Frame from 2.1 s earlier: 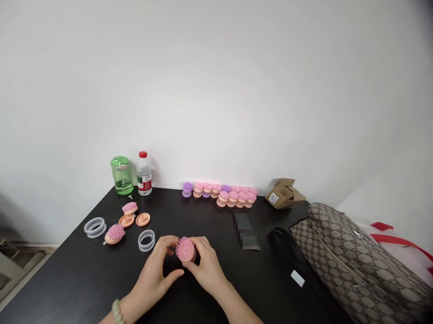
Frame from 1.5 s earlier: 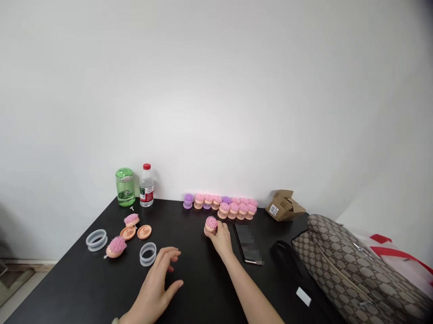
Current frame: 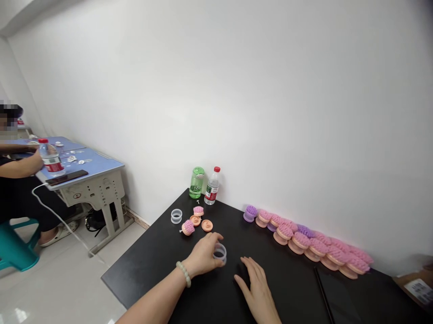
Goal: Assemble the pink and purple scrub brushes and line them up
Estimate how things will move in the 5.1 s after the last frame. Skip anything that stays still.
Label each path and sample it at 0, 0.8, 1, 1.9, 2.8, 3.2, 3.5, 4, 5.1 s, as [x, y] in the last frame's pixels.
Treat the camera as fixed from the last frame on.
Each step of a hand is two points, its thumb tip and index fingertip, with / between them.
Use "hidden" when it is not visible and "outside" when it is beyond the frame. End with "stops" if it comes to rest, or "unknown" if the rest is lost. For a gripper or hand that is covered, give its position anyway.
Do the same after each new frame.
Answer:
clear plastic brush body: [219, 254] [222, 293] [223, 306] [236, 279] [243, 280] [241, 283] [239, 287] [239, 285] [241, 281]
pink bristle brush head: [187, 228] [188, 234] [206, 245] [252, 289] [258, 295] [256, 295] [255, 301] [254, 300] [256, 293]
right hand: [239, 274]/[240, 259] [191, 240]/[183, 227] [207, 251]/[201, 238] [245, 295]/[249, 276] [249, 298]/[254, 282] [252, 296]/[252, 283] [254, 299]/[248, 291] [253, 301]/[248, 288] [246, 296]/[257, 276]

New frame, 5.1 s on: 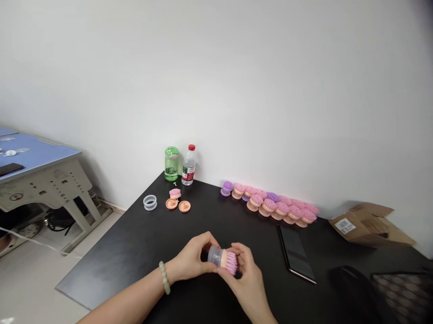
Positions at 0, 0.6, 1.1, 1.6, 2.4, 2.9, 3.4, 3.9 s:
clear plastic brush body: [215, 256] [220, 270] [226, 288] [218, 250] [220, 252] [219, 252] [221, 254] [217, 247]
pink bristle brush head: [229, 262] [223, 269] [211, 271] [205, 244] [208, 245] [207, 245] [210, 249] [207, 244]
peach round cap: [184, 206] [184, 206] [181, 206] [227, 241] [228, 255] [227, 254] [230, 257] [226, 250]
left hand: [227, 274]/[220, 253] [226, 298]/[228, 261] [204, 319]/[221, 265] [215, 265]/[212, 235] [220, 264]/[216, 241] [221, 255]/[214, 244] [222, 272]/[219, 244] [218, 262]/[216, 238]
right hand: [220, 266]/[230, 246] [226, 235]/[222, 233] [180, 214]/[180, 202] [226, 249]/[226, 228] [221, 262]/[226, 243] [223, 263]/[223, 243] [238, 247]/[223, 240] [229, 256]/[229, 236]

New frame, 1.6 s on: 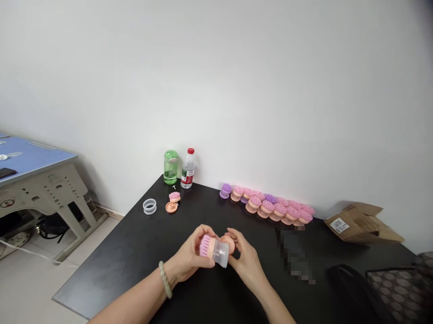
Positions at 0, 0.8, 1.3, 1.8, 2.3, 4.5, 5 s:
clear plastic brush body: [221, 253] [223, 255] [221, 255] [223, 257] [219, 250] [215, 192] [215, 192]
pink bristle brush head: [207, 247] [210, 248] [209, 248] [212, 252] [209, 247] [216, 187] [216, 187]
peach round cap: [228, 244] [231, 257] [230, 256] [232, 259] [229, 252] [215, 195] [215, 195]
left hand: [218, 268]/[214, 237] [222, 266]/[218, 244] [223, 258]/[216, 247] [225, 275]/[220, 247] [220, 265]/[218, 241] [209, 190]/[206, 184] [175, 196]/[168, 191]
right hand: [227, 251]/[226, 231] [223, 265]/[227, 245] [226, 265]/[225, 245] [239, 249]/[224, 243] [231, 258]/[230, 238] unknown

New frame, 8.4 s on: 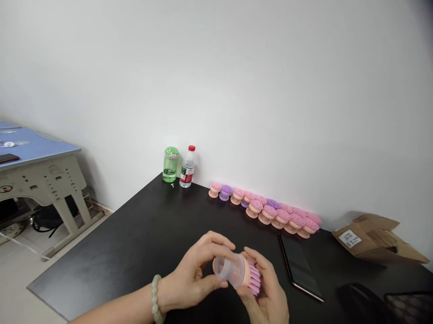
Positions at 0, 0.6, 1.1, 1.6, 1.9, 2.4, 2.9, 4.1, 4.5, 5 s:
clear plastic brush body: [231, 270] [230, 262] [229, 258] [223, 258] [226, 267] [218, 259] [213, 243] [225, 254] [226, 254] [225, 259]
pink bristle brush head: [251, 277] [250, 273] [248, 269] [241, 265] [243, 272] [233, 254] [205, 230] [212, 245] [212, 246] [212, 249]
peach round cap: [217, 266] [217, 266] [217, 266] [217, 266] [217, 266] [217, 266] [221, 267] [234, 260] [235, 261] [235, 266]
left hand: [235, 291]/[238, 260] [231, 289]/[234, 237] [225, 269]/[227, 229] [219, 240]/[226, 245] [236, 295]/[226, 261] [226, 281]/[222, 250] [219, 253]/[210, 226] [229, 275]/[219, 239] [231, 272]/[215, 247] [230, 284]/[219, 243]
right hand: [238, 287]/[245, 252] [232, 279]/[245, 253] [233, 273]/[246, 251] [230, 269]/[243, 247] [238, 263]/[247, 243] [231, 263]/[240, 239] [218, 278]/[218, 246] [234, 268]/[239, 247] [237, 269]/[238, 248] [231, 276]/[239, 250]

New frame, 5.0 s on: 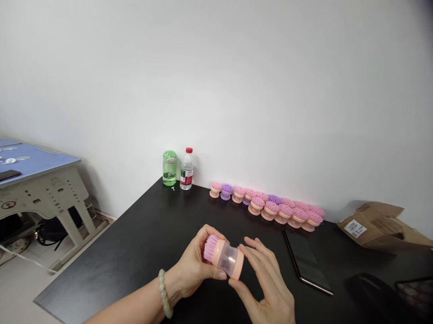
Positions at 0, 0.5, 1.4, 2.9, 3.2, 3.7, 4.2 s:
clear plastic brush body: [228, 258] [232, 257] [232, 255] [229, 257] [225, 261] [232, 228] [238, 202]
pink bristle brush head: [214, 249] [218, 249] [218, 252] [217, 249] [218, 254] [235, 222] [240, 198]
peach round cap: [238, 265] [243, 261] [244, 257] [237, 269] [232, 250] [228, 233] [235, 206]
left hand: [233, 283]/[221, 242] [233, 273]/[225, 247] [233, 277]/[224, 243] [224, 257]/[218, 237] [217, 265]/[219, 235] [217, 257]/[217, 232] [216, 254]/[218, 233]
right hand: [235, 275]/[240, 249] [243, 266]/[244, 246] [241, 260]/[241, 244] [231, 256]/[225, 249] [225, 265]/[221, 245] [230, 228]/[234, 226] [238, 203]/[243, 201]

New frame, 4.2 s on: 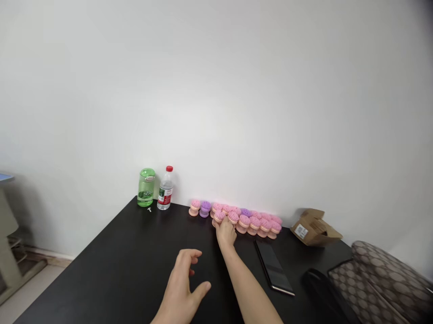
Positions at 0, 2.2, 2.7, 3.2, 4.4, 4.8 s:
pink bristle brush head: [276, 227] [276, 223] [284, 228] [211, 259] [207, 269] [207, 277]
clear brush body with peach cap: [273, 234] [271, 233] [271, 233] [190, 270] [185, 273] [187, 275]
right hand: [217, 220]/[221, 217] [270, 221]/[272, 218] [270, 228]/[280, 225] [201, 267]/[202, 258] [201, 282]/[198, 259] [193, 286]/[194, 266]

